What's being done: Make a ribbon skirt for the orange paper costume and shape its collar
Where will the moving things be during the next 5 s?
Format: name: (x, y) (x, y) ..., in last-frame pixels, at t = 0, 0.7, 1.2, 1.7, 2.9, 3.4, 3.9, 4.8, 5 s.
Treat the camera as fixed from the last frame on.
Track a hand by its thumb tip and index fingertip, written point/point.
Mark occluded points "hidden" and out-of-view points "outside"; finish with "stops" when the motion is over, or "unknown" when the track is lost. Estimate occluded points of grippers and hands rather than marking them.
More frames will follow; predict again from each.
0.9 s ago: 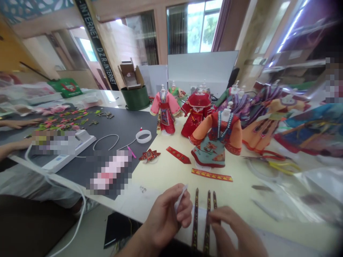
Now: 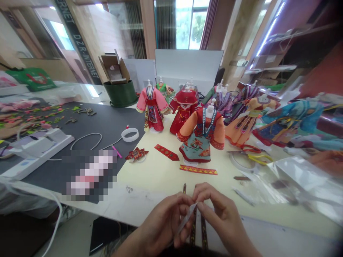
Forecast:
dark floral ribbon strip: (186, 219) (203, 204) (199, 200) (210, 197) (215, 225) (213, 223) (212, 221) (211, 215) (211, 218)
dark floral ribbon strip: (184, 189) (184, 189) (184, 189) (184, 189) (184, 189) (184, 189) (184, 189) (184, 189) (184, 212)
left hand: (185, 195)/(194, 209) (190, 200)/(204, 212) (187, 195)/(203, 212) (198, 211)/(200, 215) unknown
right hand: (198, 201)/(200, 210) (214, 189)/(218, 203) (221, 182)/(225, 197) (232, 182)/(234, 196) (216, 188)/(212, 192) (213, 185)/(209, 189) (212, 184)/(209, 185) (218, 211)/(209, 201) (216, 211)/(207, 198)

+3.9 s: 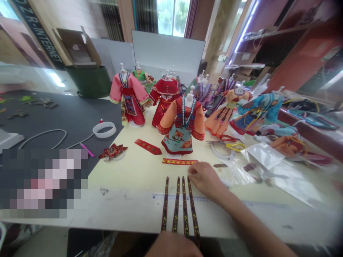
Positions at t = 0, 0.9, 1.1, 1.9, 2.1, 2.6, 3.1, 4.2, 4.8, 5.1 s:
dark floral ribbon strip: (165, 206) (165, 206) (165, 208) (170, 207) (170, 206) (171, 207) (173, 207) stops
left hand: (200, 256)/outside (163, 221)/(169, 192) (164, 218)/(171, 191) (168, 212)/(176, 188) (169, 211)/(176, 187) (168, 210)/(177, 189) (170, 212)/(179, 189) (171, 215)/(179, 191) stops
right hand: (194, 175)/(191, 175) (198, 200)/(190, 191) (196, 200)/(188, 189) (196, 200)/(188, 189) (196, 201)/(187, 188) (194, 203)/(186, 189) (193, 205)/(185, 189) stops

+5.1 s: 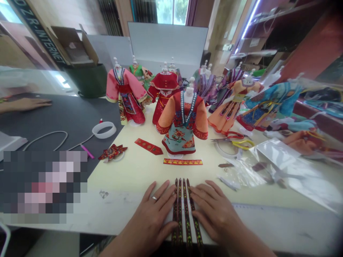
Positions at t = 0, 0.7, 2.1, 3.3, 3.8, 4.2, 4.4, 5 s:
dark floral ribbon strip: (193, 214) (194, 214) (192, 203) stops
roll of double-sided tape: (226, 148) (226, 148) (226, 148) (226, 148) (227, 144) (228, 143) (232, 138) (216, 179)
left hand: (173, 219)/(179, 195) (167, 223)/(179, 202) (106, 175)/(110, 172) unknown
right hand: (197, 208)/(188, 196) (202, 220)/(192, 208) (217, 211)/(209, 201) (242, 143)/(237, 143) (221, 144)/(223, 145) (238, 134)/(234, 140) (247, 135)/(238, 139) (231, 190)/(221, 185)

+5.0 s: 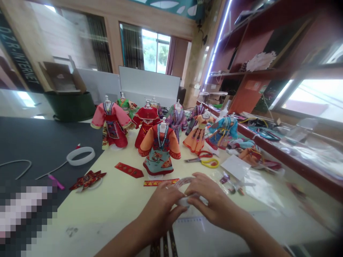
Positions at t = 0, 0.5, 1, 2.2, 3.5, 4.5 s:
roll of double-sided tape: (185, 191) (167, 193) (149, 190) (114, 193) (107, 193) (116, 199)
left hand: (183, 206)/(186, 203) (167, 207)/(170, 208) (150, 203)/(151, 206) (109, 192)/(113, 205) (107, 192)/(110, 194) (107, 193)/(113, 198)
right hand: (193, 197)/(187, 194) (178, 196)/(178, 186) (197, 188)/(199, 194) (218, 206)/(216, 198) (208, 219)/(203, 214) (208, 220)/(203, 215)

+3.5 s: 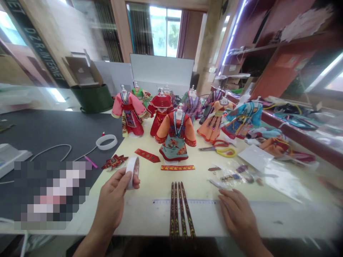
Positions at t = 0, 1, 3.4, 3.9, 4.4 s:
roll of double-sided tape: (132, 173) (139, 177) hidden hidden (134, 179)
right hand: (223, 203)/(219, 198) (224, 203)/(219, 199) (264, 174)/(266, 176) (275, 171)/(279, 176) (247, 180)/(247, 187)

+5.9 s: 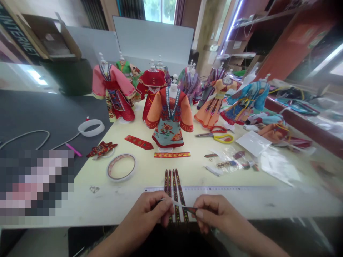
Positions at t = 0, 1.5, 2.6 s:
brown ribbon strip: (185, 207) (193, 198) (190, 200)
left hand: (173, 197)/(172, 218) (186, 171)/(182, 174) (186, 177)/(184, 177)
right hand: (193, 211)/(197, 221) (200, 215)/(207, 231) (195, 220)/(197, 231)

